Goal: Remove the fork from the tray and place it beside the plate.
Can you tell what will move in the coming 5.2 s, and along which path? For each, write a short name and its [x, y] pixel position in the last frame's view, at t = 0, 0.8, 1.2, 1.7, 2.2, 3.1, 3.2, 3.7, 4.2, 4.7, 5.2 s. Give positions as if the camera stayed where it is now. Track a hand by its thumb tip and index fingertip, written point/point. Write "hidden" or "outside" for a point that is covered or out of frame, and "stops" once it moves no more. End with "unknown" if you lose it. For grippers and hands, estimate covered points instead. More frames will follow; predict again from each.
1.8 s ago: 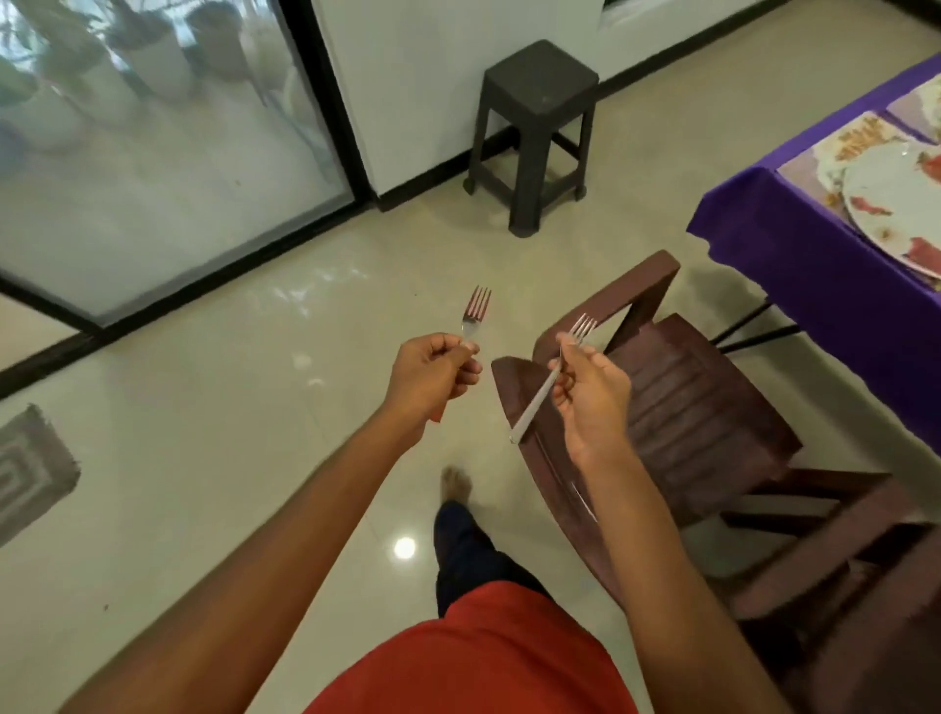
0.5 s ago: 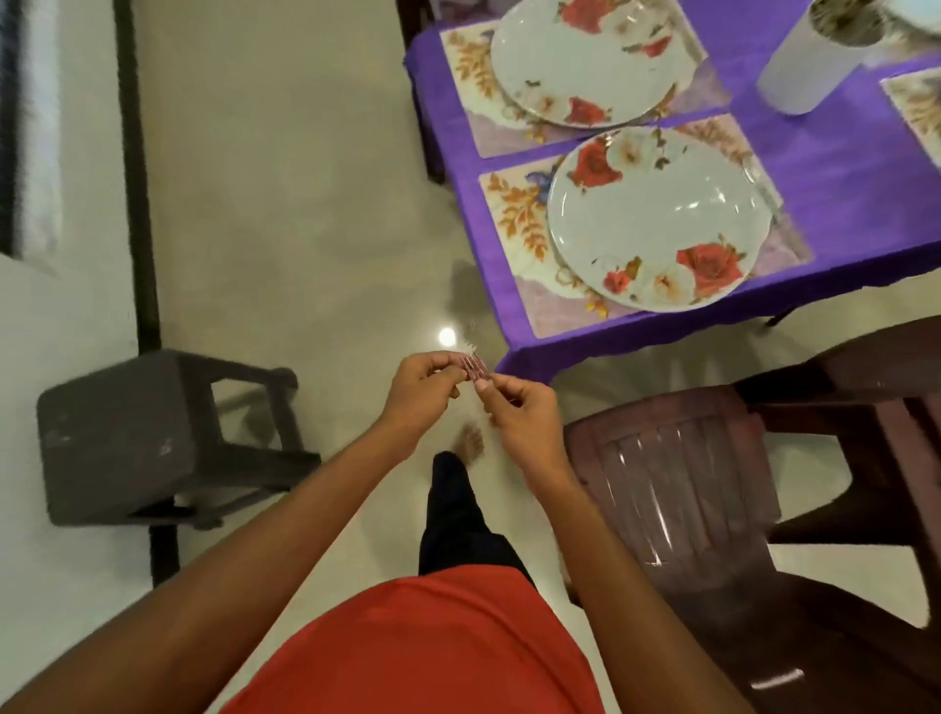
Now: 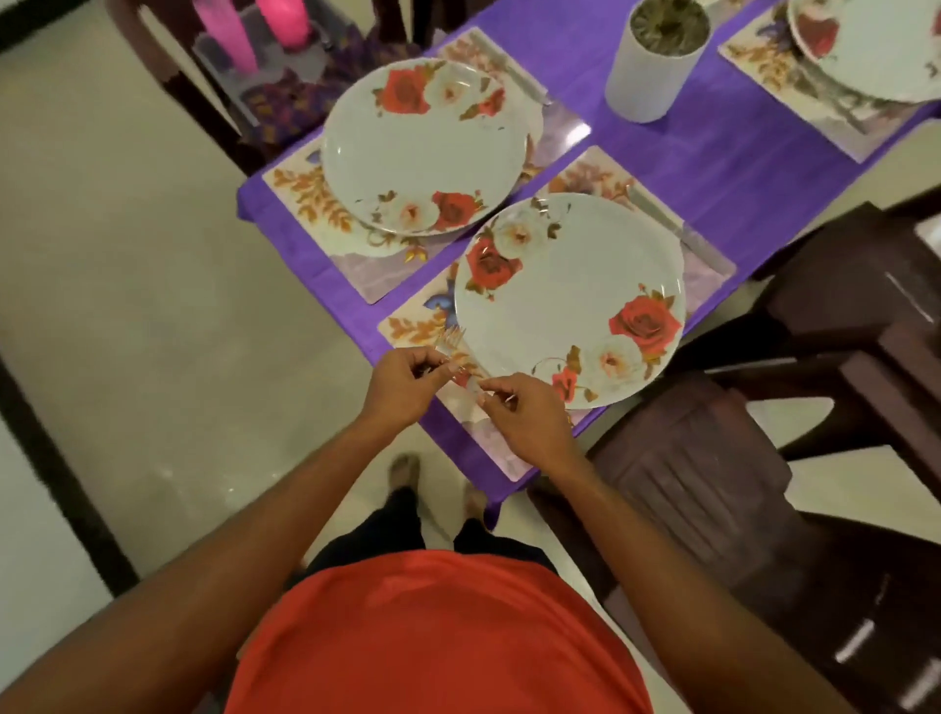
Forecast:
metal fork: [476, 381] [488, 399] [498, 398] [497, 394] [533, 436] stops
metal fork: [445, 346] [446, 333] [453, 334] [448, 325] [425, 332] [324, 199] [324, 200] [321, 192] [320, 192] stops
left hand: [454, 365]/[456, 369] [448, 355]/[451, 353] [460, 353]/[460, 353] [456, 348]/[457, 345] [415, 344]/[434, 352] [304, 183]/[316, 176] [303, 182]/[316, 175] [303, 174]/[315, 165] [303, 172]/[314, 163] [285, 164]/[293, 153] [218, 88]/[226, 90]
right hand: [480, 393]/[479, 381] [503, 425]/[509, 413] [517, 425]/[525, 418] [517, 422]/[527, 412] [453, 321]/[469, 305] [356, 229]/[365, 236] [356, 229]/[365, 235] [351, 232]/[365, 237] [350, 223]/[359, 229] [343, 216]/[338, 214] [249, 63]/[234, 52]

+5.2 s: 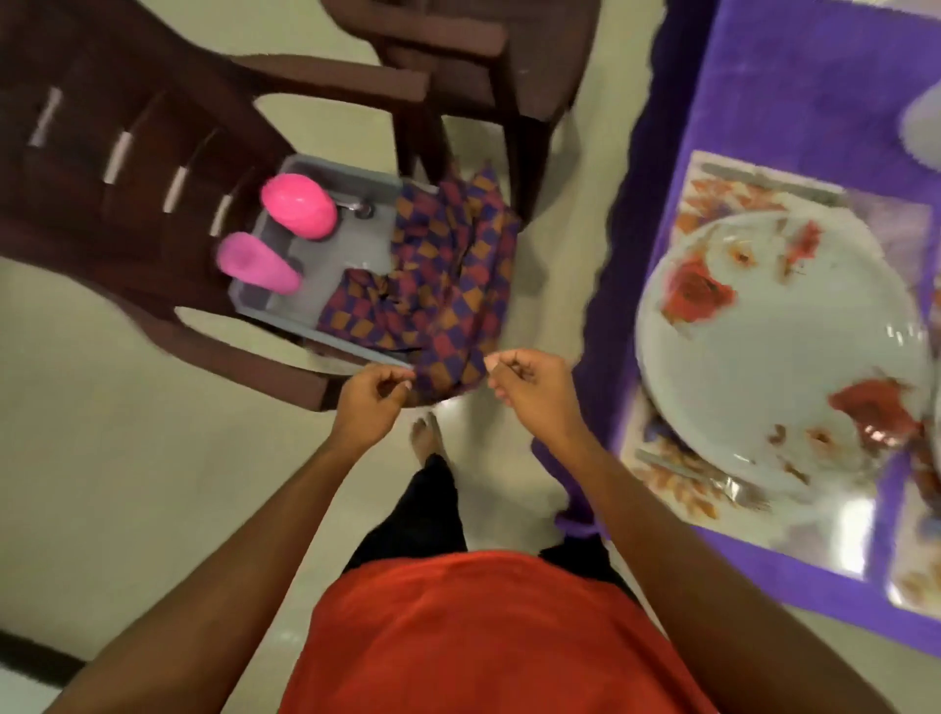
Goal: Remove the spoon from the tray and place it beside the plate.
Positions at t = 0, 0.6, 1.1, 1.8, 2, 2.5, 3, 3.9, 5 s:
metal spoon: hidden hidden hidden hidden hidden hidden [740, 482] [663, 514] [748, 492]
metal spoon: hidden hidden hidden hidden hidden hidden [646, 495] [673, 469] [634, 487]
left hand: [405, 385]/[409, 379] [304, 335]/[309, 326] [313, 338]/[321, 326] [337, 281]/[340, 261] [377, 278]/[383, 275] [534, 387]/[526, 397] [632, 479]/[615, 495] [660, 483]/[652, 482] [619, 493]/[613, 517]
right hand: [491, 363]/[482, 368] [354, 233]/[358, 223] [358, 215]/[362, 205] [357, 268]/[362, 266] [380, 299]/[380, 302] [549, 393]/[552, 388] [796, 487]/[811, 468] [718, 493]/[733, 508] [837, 505]/[830, 512]

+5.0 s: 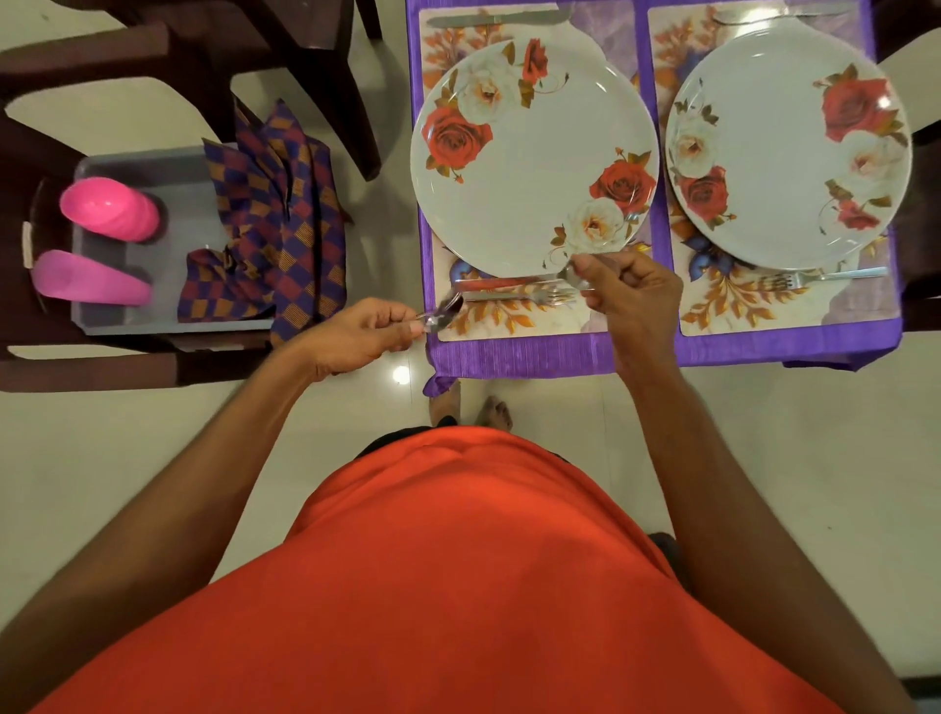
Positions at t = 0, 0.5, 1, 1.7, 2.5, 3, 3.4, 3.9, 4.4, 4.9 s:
metal spoon: [522, 281] [503, 318] stops
metal spoon: hidden hidden hidden hidden [773, 220] outside [869, 297] [838, 299] [856, 298] [867, 298]
metal spoon: [432, 315] [428, 283] [456, 299] [452, 292] [691, 245] [816, 220] [754, 272] stops
left hand: [424, 326]/[421, 346] [437, 293]/[421, 315] [467, 325]/[457, 309] [466, 324]/[457, 308] [709, 258]/[697, 276] [801, 252]/[819, 267] [763, 297]/[776, 311] [774, 304]/[772, 304] [779, 300]/[776, 299] [787, 298]/[767, 301]
right hand: [580, 259]/[584, 270] [555, 302]/[558, 316] [553, 302]/[560, 308] [570, 297]/[569, 309] [717, 235]/[711, 249] outside [821, 303]/[792, 294] [802, 295]/[785, 291] [835, 305]/[828, 295] [842, 304]/[834, 295]

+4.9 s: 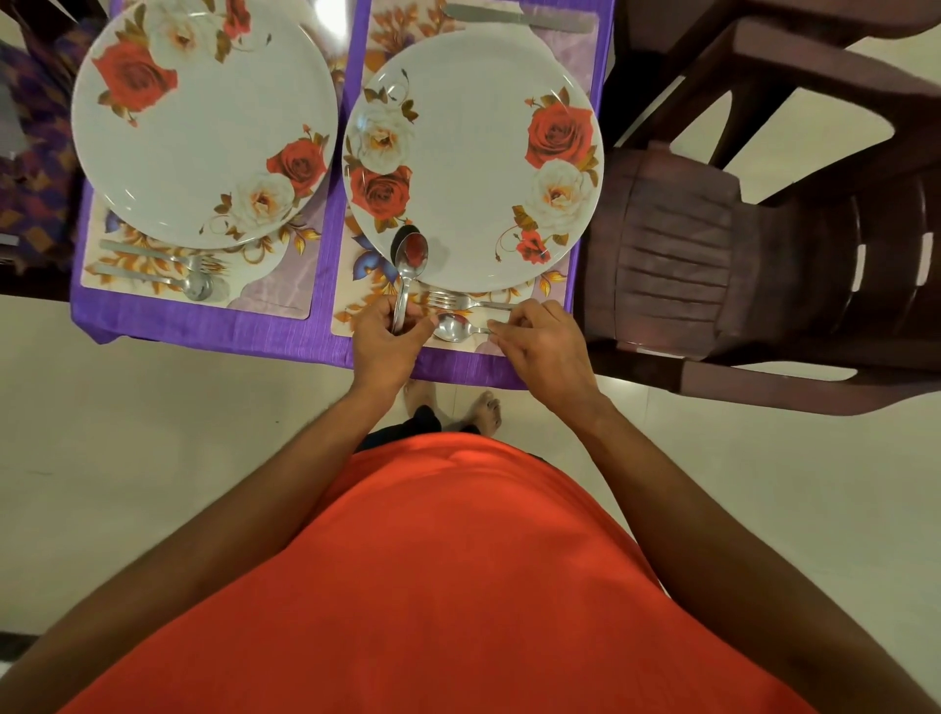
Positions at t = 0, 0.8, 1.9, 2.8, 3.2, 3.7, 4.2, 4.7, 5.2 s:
metal spoon: [476, 330] hidden [670, 347] hidden hidden hidden hidden hidden hidden
metal spoon: hidden [519, 263] outside outside outside outside outside outside outside
metal spoon: [403, 287] [483, 274] [859, 320] outside outside outside outside outside outside
left hand: [435, 316]/[419, 315] [474, 295]/[499, 308] [856, 348]/[874, 291] outside outside outside outside outside outside
right hand: [501, 336]/[500, 325] [505, 286]/[496, 287] outside outside outside outside outside outside outside

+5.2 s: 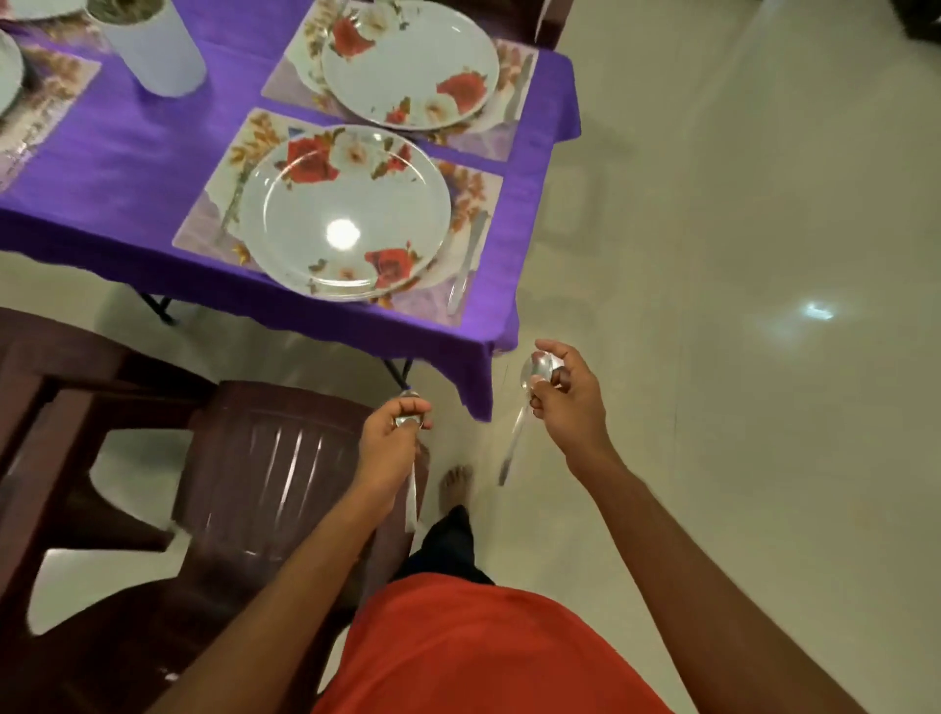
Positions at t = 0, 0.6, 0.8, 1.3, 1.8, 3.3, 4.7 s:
metal spoon: [522, 412] [415, 184] [331, 151] [198, 148] [209, 188] [219, 187] [219, 187]
metal spoon: [410, 456] [339, 292] [299, 265] [188, 241] [165, 250] [430, 16] [313, 21]
left hand: [411, 431]/[432, 413] [334, 268]/[342, 239] [286, 219]/[292, 212] [161, 195]/[186, 203] [185, 223]/[185, 228] [416, 34]/[417, 23] [284, 26]/[281, 34]
right hand: [537, 383]/[533, 349] [432, 151]/[421, 135] [353, 120]/[341, 111] [217, 119]/[203, 105] [223, 154]/[219, 153] [451, 6]/outside outside

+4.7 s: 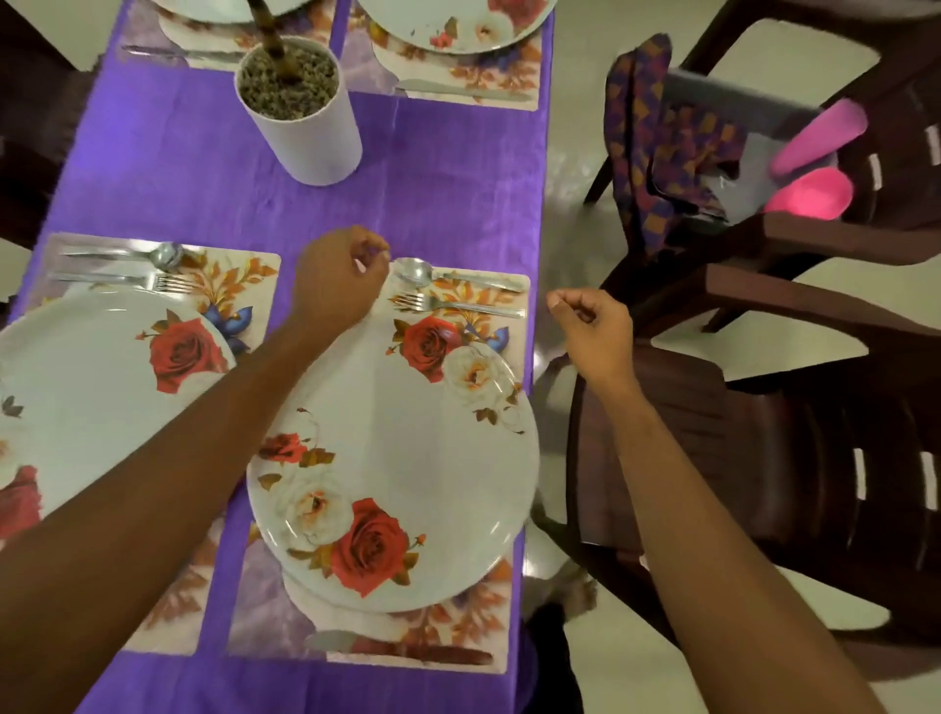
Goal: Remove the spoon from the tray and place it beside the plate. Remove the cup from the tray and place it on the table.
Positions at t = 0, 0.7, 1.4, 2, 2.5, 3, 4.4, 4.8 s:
stack of pink cups: [818, 138] [818, 138] [818, 138] [815, 124] [802, 139] [803, 156] [717, 339] [589, 459]
left hand: [384, 253]/[384, 251] [688, 372]/[691, 375] [707, 183]/[708, 174] [703, 225]/[707, 172] [705, 225]/[709, 171] [704, 225]/[709, 171] [828, 364]/[807, 275] [690, 520]/[662, 414]
right hand: [553, 300]/[547, 302] [798, 365]/[790, 369] [805, 182]/[799, 190] [820, 130]/[852, 97] [811, 126]/[829, 98] [804, 158]/[815, 152] [858, 291]/[834, 273] [707, 461]/[659, 400]

